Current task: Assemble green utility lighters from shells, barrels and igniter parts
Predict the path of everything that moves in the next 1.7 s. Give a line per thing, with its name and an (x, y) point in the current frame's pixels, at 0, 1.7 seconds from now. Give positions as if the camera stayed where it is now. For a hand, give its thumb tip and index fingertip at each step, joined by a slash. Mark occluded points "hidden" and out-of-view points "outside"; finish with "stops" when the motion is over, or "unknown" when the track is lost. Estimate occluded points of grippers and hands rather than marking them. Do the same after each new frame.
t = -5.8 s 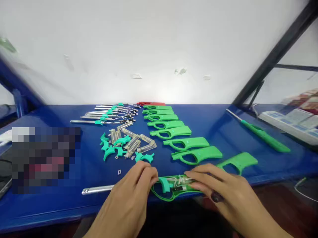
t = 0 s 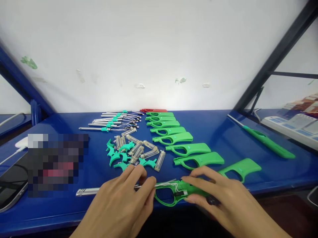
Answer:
green lighter bottom shell: (185, 191) (201, 166)
metal barrel with teal collar: (137, 187) (95, 129)
small red-handled screwdriver: (212, 200) (239, 180)
left hand: (146, 185)/(151, 192) (104, 118)/(100, 115)
right hand: (191, 193)/(182, 182) (213, 174)/(203, 161)

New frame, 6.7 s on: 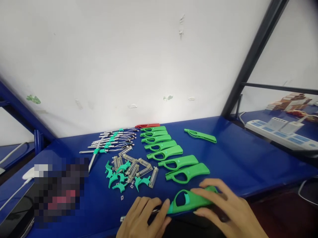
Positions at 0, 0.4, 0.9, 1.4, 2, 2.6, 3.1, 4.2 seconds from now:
small red-handled screwdriver: hidden hidden (250, 181) (237, 181) (225, 187) (223, 171) (219, 171) (225, 179)
right hand: (205, 204)/(200, 192) (305, 202)/(294, 224) (254, 175)/(251, 197) (257, 168)/(252, 185) (225, 178)/(220, 174) (231, 163)/(222, 159) (226, 168)/(219, 161) (227, 175)/(228, 170)

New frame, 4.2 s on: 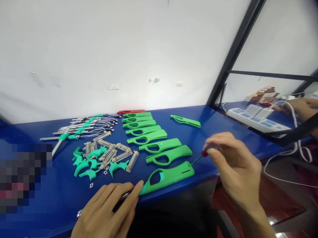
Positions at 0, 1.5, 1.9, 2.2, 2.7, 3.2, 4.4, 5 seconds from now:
small red-handled screwdriver: (204, 153) (204, 150) (205, 152) (206, 151) (203, 151) (201, 148) (206, 145) (209, 164)
right hand: (207, 150)/(207, 142) (205, 146)/(208, 134) (206, 148)/(212, 140) (204, 150)/(211, 142) (203, 149)/(212, 142) (205, 148)/(210, 138) (205, 146)/(214, 128) (189, 164)/(190, 167)

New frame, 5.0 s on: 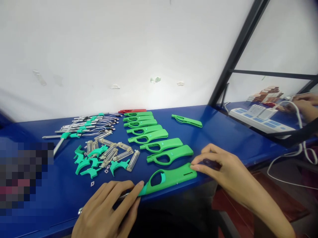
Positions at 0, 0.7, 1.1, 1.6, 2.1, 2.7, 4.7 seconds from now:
green utility lighter: (167, 178) (166, 174) (164, 174) (164, 174) (163, 175) (161, 177) (166, 189)
small red-handled screwdriver: (211, 164) (205, 158) (204, 157) (204, 158) (187, 154) (117, 144) hidden
left hand: (132, 196)/(143, 184) (129, 193)/(142, 180) (126, 193)/(140, 182) (124, 193)/(140, 182) (120, 192)/(139, 182) (120, 194)/(139, 183) (119, 206)/(130, 195)
right hand: (190, 164)/(192, 167) (188, 155)/(189, 161) (186, 155)/(189, 160) (188, 156)/(190, 160) (172, 152)/(172, 157) (116, 145)/(118, 147) unknown

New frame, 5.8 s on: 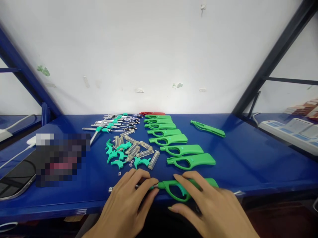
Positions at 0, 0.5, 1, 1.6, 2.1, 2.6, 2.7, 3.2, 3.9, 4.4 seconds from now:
green lighter top shell: hidden hidden (194, 178) (236, 156) (247, 158) stops
teal trigger: hidden hidden (177, 183) (177, 183) (179, 183) (178, 183) (178, 183) (127, 167) stops
small red-handled screwdriver: (235, 193) (225, 187) (220, 205) hidden hidden (227, 193) (227, 192) (226, 193) (227, 193) (231, 198)
left hand: (152, 186)/(159, 180) (153, 183)/(158, 181) (151, 183)/(156, 183) (151, 182)/(159, 179) (171, 179)/(176, 181) (164, 183)/(173, 182) (164, 185)/(173, 183) (119, 163)/(119, 173) (178, 182)/(186, 179) (170, 178)/(183, 182)
right hand: (173, 200)/(176, 179) (174, 189)/(172, 176) (191, 186)/(187, 169) (225, 155)/(229, 148) (215, 182)/(203, 176) (206, 180)/(197, 177) (206, 181)/(198, 177) (206, 180)/(197, 176) (205, 180)/(200, 178) (220, 181)/(200, 175)

